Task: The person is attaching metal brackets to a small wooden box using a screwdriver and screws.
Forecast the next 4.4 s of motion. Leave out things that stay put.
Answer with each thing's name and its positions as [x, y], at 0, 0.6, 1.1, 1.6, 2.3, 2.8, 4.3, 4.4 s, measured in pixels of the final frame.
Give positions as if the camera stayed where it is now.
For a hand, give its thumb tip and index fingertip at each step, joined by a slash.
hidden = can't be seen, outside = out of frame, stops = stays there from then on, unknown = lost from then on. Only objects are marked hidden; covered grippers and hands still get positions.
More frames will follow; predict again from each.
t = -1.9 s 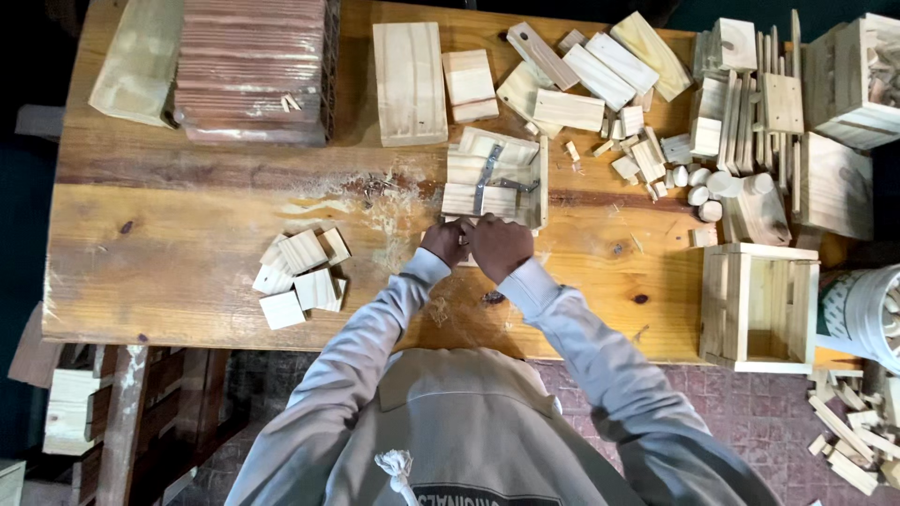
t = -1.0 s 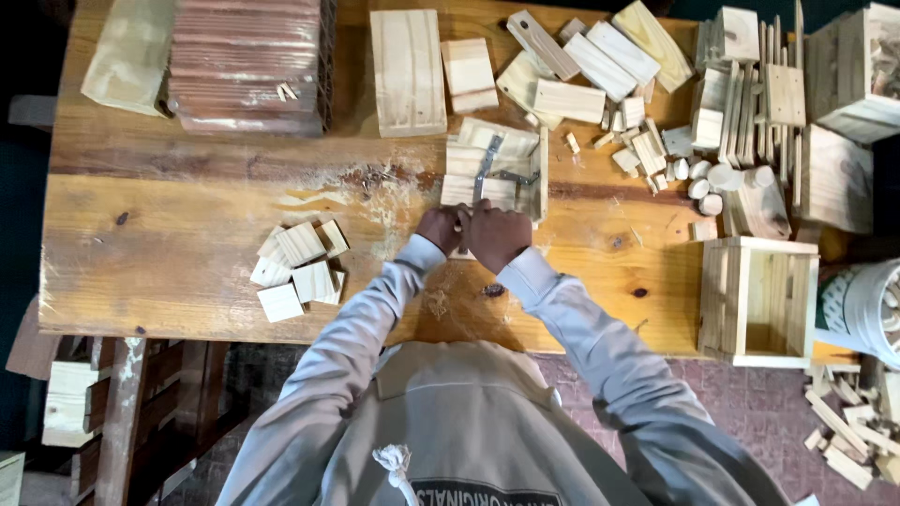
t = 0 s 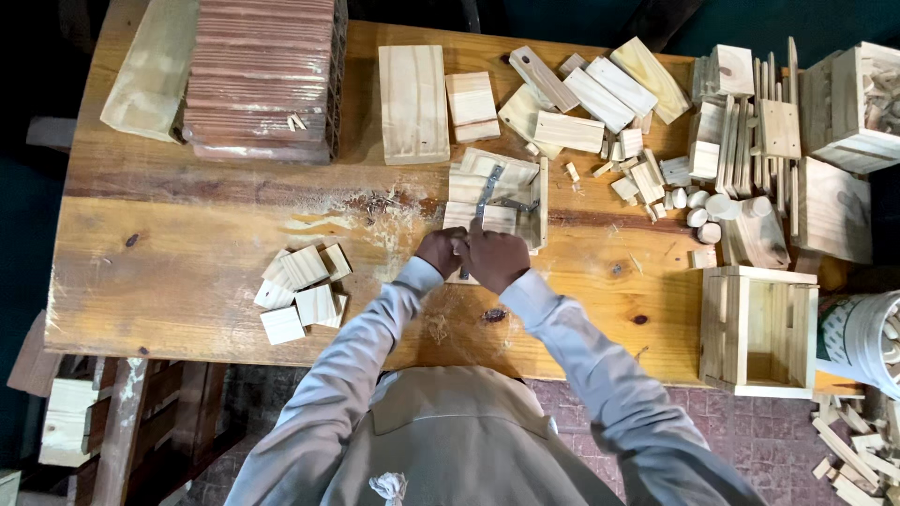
small screwdriver: [460, 243] [461, 246] [462, 248] [463, 251] [465, 256] [466, 261] [461, 269] [460, 266]
left hand: [463, 252]/[464, 249] [466, 255]/[465, 249] [469, 254]/[470, 244] [474, 250]/[467, 248] [473, 264]/[466, 261] [478, 262]/[468, 265] [473, 269]/[468, 266] [475, 271]/[468, 261]
right hand: [459, 241]/[477, 221] [472, 258]/[465, 249] [472, 249]/[485, 241] [481, 255]/[473, 241] [465, 247]/[486, 250] [465, 254]/[484, 259] [474, 260]/[483, 247] [470, 264]/[475, 259]

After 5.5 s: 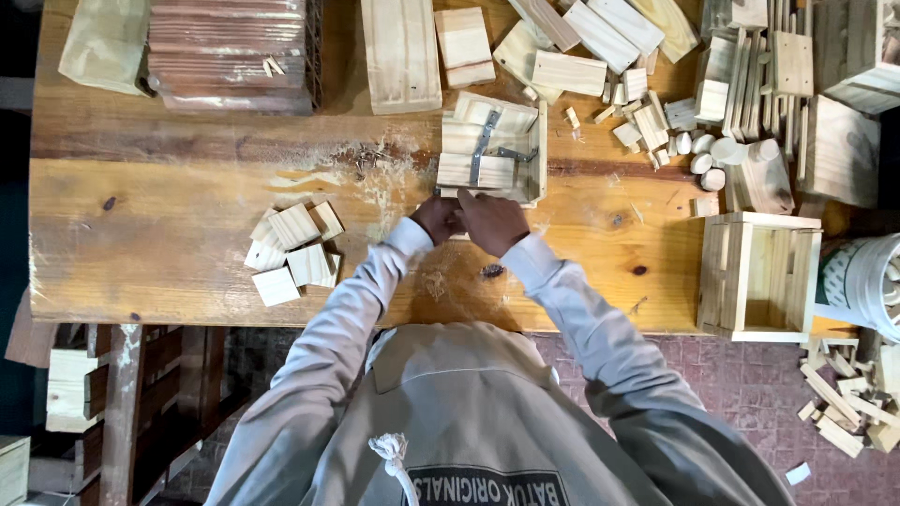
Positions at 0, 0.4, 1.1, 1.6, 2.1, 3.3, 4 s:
left hand: [467, 224]/[464, 218] [468, 214]/[467, 213] [473, 203]/[469, 195] [467, 201]/[465, 196] [466, 196]/[464, 197] [476, 211]/[479, 198] [460, 203]/[459, 196]
right hand: [462, 212]/[465, 204] [469, 207]/[474, 196] [472, 188]/[479, 182] [464, 192]/[472, 183] [464, 193]/[472, 188] [469, 199]/[488, 197] [451, 192]/[479, 195]

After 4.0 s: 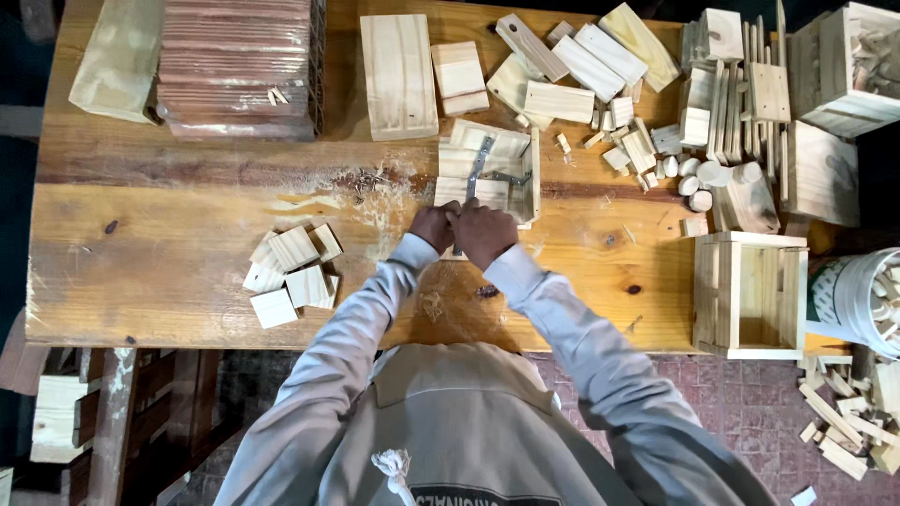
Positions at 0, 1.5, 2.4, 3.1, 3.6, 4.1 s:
left hand: [456, 226]/[454, 219] [465, 229]/[456, 230] [455, 227]/[446, 242] [457, 229]/[444, 234] [461, 223]/[452, 231] [468, 233]/[458, 229]
right hand: [447, 214]/[474, 218] [474, 228]/[457, 207] [461, 229]/[452, 217] [459, 230]/[451, 216] [455, 226]/[465, 216] [466, 231]/[453, 214]

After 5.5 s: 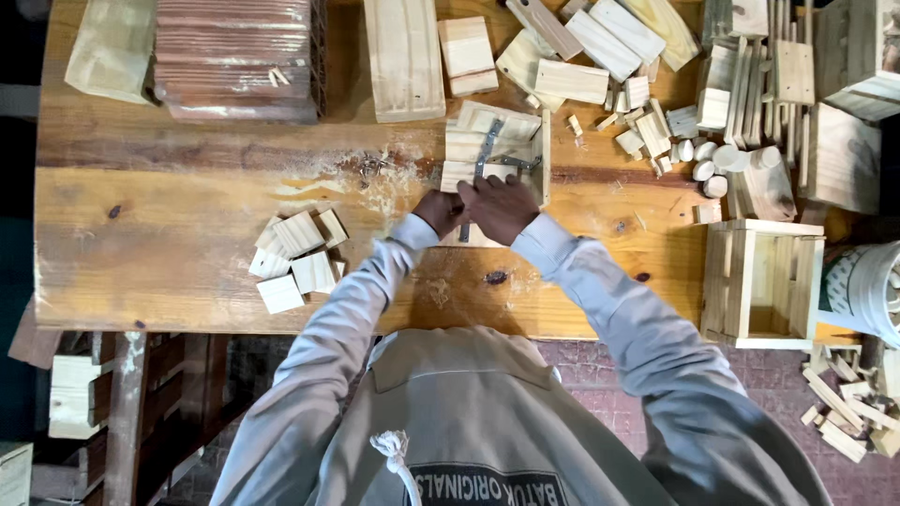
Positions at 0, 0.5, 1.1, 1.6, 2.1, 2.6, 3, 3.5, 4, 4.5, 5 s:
left hand: [469, 212]/[455, 216] [480, 211]/[468, 217] [464, 205]/[456, 211] [458, 218]/[450, 214] [466, 213]/[457, 219] [465, 219]/[466, 215] [467, 216]/[449, 228] [463, 214]/[453, 220] [467, 218]/[458, 215] [462, 216]/[463, 211] [464, 218]/[472, 199]
right hand: [468, 214]/[472, 196] [474, 203]/[490, 200] [463, 211]/[466, 196] [461, 217]/[458, 204] [460, 220]/[474, 202] [471, 223]/[454, 210] [459, 207]/[483, 203] [466, 222]/[454, 204] [473, 216]/[465, 204] [456, 207]/[479, 199] [472, 219]/[457, 219]

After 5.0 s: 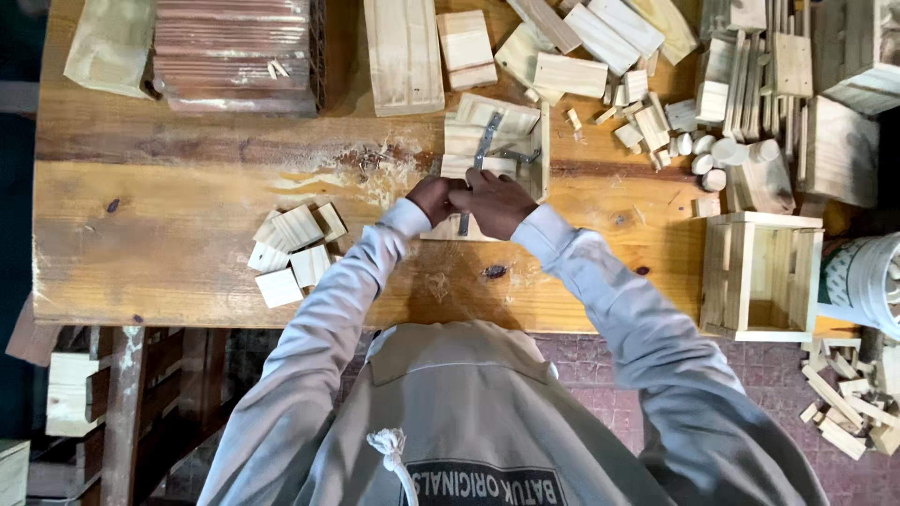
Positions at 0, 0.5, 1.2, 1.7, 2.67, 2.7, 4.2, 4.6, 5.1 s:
left hand: [465, 209]/[473, 189] [463, 203]/[460, 194] [468, 204]/[460, 203] [463, 204]/[454, 202] [467, 208]/[453, 212] [468, 208]/[453, 212] [470, 203]/[472, 198] [477, 204]/[462, 212] [476, 207]/[471, 199]
right hand: [473, 208]/[458, 208] [461, 190]/[487, 192] [474, 205]/[471, 191] [465, 201]/[464, 196] [469, 210]/[462, 197] [471, 209]/[463, 197] [476, 203]/[469, 197] [475, 199]/[489, 188] [482, 203]/[467, 189]

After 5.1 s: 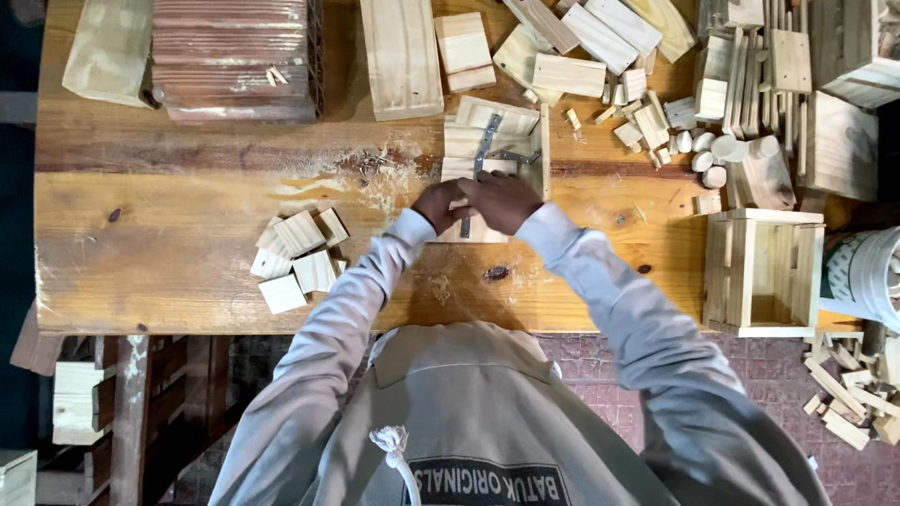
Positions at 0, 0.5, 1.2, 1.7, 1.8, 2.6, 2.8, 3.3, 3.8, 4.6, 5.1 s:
left hand: [475, 208]/[470, 201] [468, 202]/[459, 208] [466, 207]/[463, 203] [465, 209]/[454, 213] [466, 211]/[457, 213] [471, 208]/[465, 208] [476, 213]/[474, 214] [466, 221]/[465, 222] [473, 223]/[459, 226] stops
right hand: [481, 204]/[466, 191] [462, 200]/[476, 178] [472, 213]/[465, 200] [476, 213]/[457, 191] [474, 215]/[460, 205] [461, 202]/[474, 195] [468, 212]/[472, 194] [466, 207]/[476, 199] [466, 207]/[476, 197] [475, 222]/[465, 208] [470, 210]/[484, 208]

